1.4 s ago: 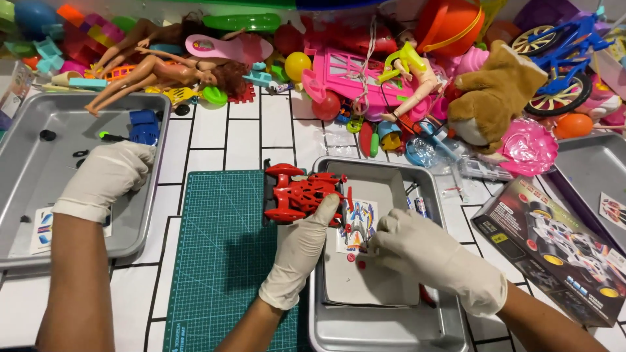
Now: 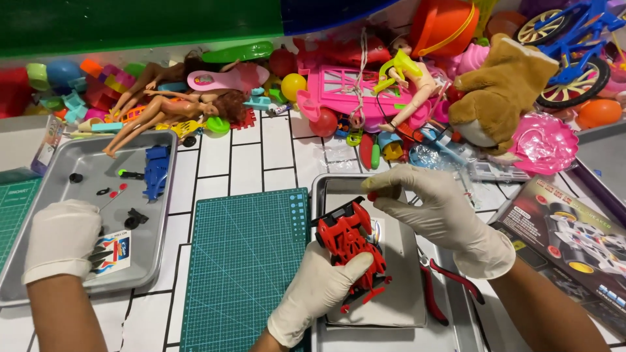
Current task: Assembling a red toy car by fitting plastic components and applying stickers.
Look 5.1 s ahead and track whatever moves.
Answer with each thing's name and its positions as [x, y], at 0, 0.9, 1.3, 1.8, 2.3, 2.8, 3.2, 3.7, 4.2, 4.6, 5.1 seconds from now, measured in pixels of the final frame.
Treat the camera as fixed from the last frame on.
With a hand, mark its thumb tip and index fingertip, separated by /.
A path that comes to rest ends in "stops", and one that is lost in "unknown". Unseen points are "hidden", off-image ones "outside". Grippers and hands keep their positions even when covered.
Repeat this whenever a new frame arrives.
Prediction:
small red plastic roller: [372, 196] [370, 204] [371, 208] [364, 201] [352, 193] [350, 192] [349, 194] [352, 196] stops
left hand: [370, 256]/[370, 257] [372, 259]/[376, 257] [368, 257]/[377, 245] [360, 246]/[369, 236] [349, 235]/[357, 223] [351, 236]/[357, 226] [363, 246]/[344, 192] [363, 244]/[348, 196] stops
right hand: [373, 201]/[368, 187] [370, 209]/[365, 199] [373, 214]/[372, 203] [382, 211]/[373, 180] [403, 255]/[411, 250] [397, 239]/[406, 242] [359, 197]/[361, 191] [360, 194]/[359, 188] [370, 193]/[377, 191] [365, 197]/[368, 194] [357, 196]/[363, 193]

